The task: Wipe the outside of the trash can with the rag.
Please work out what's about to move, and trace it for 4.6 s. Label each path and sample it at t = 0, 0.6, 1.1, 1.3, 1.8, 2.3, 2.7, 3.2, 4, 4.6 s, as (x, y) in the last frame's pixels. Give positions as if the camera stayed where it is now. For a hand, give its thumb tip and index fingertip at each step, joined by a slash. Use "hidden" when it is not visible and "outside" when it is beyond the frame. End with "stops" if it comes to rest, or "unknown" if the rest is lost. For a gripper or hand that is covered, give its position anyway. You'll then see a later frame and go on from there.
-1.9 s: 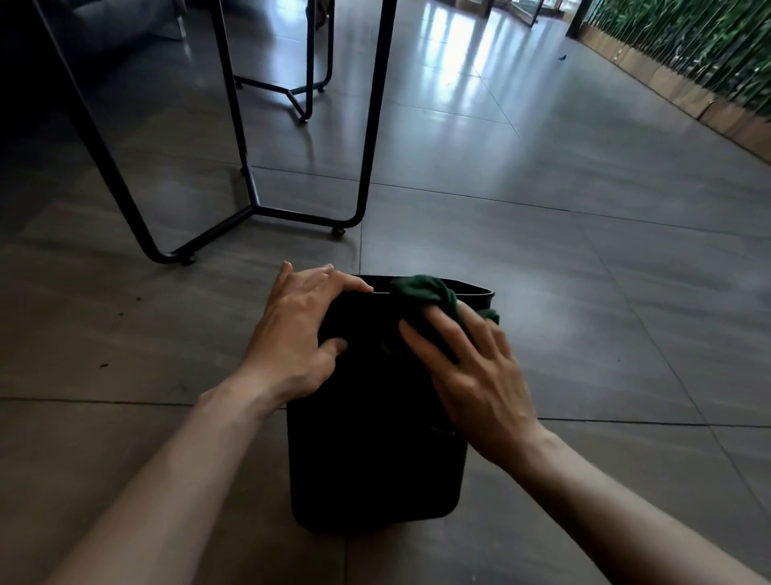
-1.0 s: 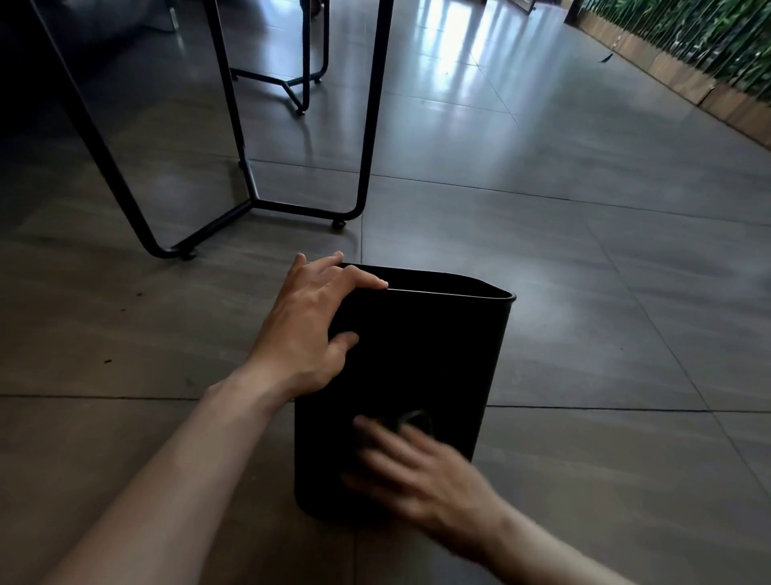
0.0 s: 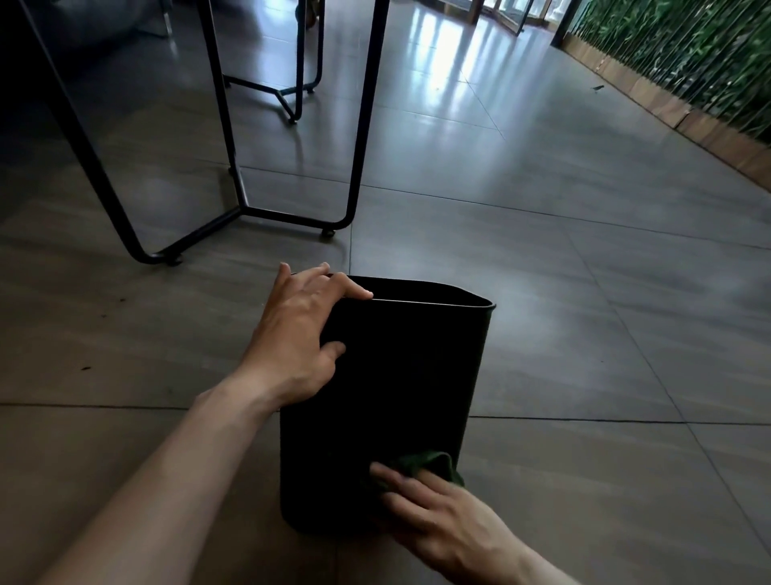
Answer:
black plastic trash can: (377, 404) (378, 402) (377, 398) (375, 402) (377, 403) (376, 406) (380, 407) (365, 416) (394, 424) (372, 417)
green rag: (422, 468) (426, 434) (421, 424) (445, 303) (438, 319) (411, 343) (424, 450) (581, 405) (546, 442) (501, 344)
left hand: (340, 338)/(367, 289) (339, 341)/(366, 287) (339, 340)/(367, 286) (337, 339)/(362, 283) (339, 339)/(365, 286) (338, 341)/(369, 289) (339, 343)/(368, 293) (290, 345)/(323, 312) (330, 288)/(337, 252) (359, 315)/(374, 266)
right hand: (391, 512)/(375, 502) (413, 469)/(385, 465) (409, 460)/(379, 457) (447, 346)/(425, 319) (445, 364)/(421, 339) (427, 387)/(399, 367) (413, 490)/(401, 472) (549, 339)/(552, 354) (471, 333)/(468, 320) (510, 259)/(508, 244)

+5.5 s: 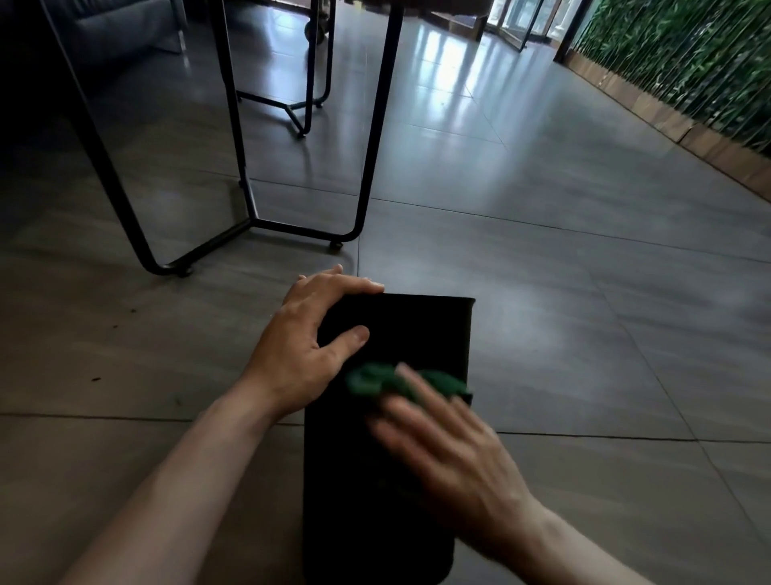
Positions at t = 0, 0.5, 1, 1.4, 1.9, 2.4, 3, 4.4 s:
black plastic trash can: (373, 446) (374, 464) (392, 434) (391, 433) (385, 447) (385, 458) (397, 454) (395, 461)
green rag: (404, 385) (408, 420) (400, 465) (392, 426) (410, 400) (420, 396) (406, 489) (431, 368)
left hand: (362, 327)/(377, 286) (366, 334)/(385, 291) (368, 334)/(386, 293) (363, 334)/(384, 293) (364, 336)/(385, 296) (368, 342)/(391, 302) (365, 351)/(391, 313) (367, 354)/(394, 319)
right hand: (389, 446)/(373, 411) (404, 469)/(373, 447) (395, 504)/(363, 491) (382, 483)/(346, 452) (379, 457)/(355, 420) (380, 452)/(360, 413) (376, 541)/(342, 524) (412, 418)/(390, 381)

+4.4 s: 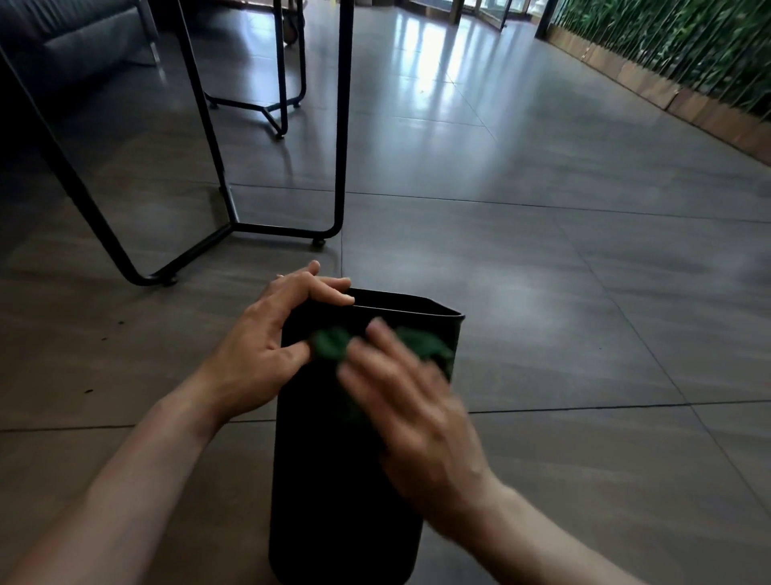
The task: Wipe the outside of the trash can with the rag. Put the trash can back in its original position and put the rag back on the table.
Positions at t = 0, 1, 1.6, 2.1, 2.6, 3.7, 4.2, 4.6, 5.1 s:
black plastic trash can: (353, 440) (342, 450) (297, 439) (297, 432) (292, 433) (353, 351) stops
green rag: (385, 350) (536, 369) (421, 491) (471, 409) (437, 418) (545, 401) (598, 255) (525, 277) (527, 107)
left hand: (326, 342)/(346, 305) (321, 340)/(345, 307) (256, 284)/(238, 296) (223, 304)/(236, 267) (172, 333)/(196, 341) (272, 312)/(236, 288) unknown
right hand: (369, 399)/(346, 365) (537, 354)/(546, 321) (422, 462)/(413, 449) (457, 346)/(457, 370) (424, 326)/(405, 354) (525, 321)/(516, 337) (639, 170)/(557, 171) (534, 323)/(501, 192) (572, 164)/(559, 87)

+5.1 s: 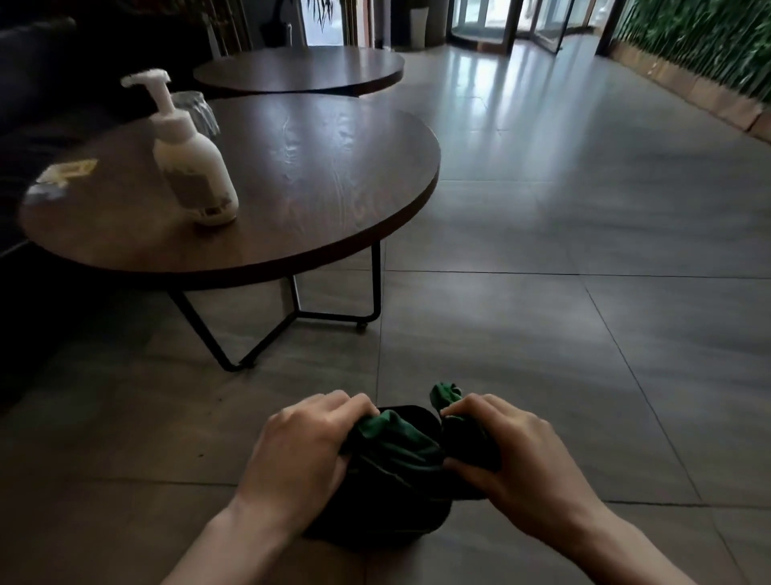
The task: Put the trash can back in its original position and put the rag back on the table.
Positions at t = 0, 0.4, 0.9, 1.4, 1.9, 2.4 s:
green rag: (416, 449) (453, 225) outside outside (354, 93) (347, 137)
left hand: (355, 442)/(380, 421) (343, 190)/(366, 153) outside outside (320, 93)/(338, 80) (354, 155)/(339, 127)
right hand: (444, 468)/(443, 419) (520, 270)/(508, 185) outside outside (363, 99)/(350, 84) (358, 159)/(350, 126)

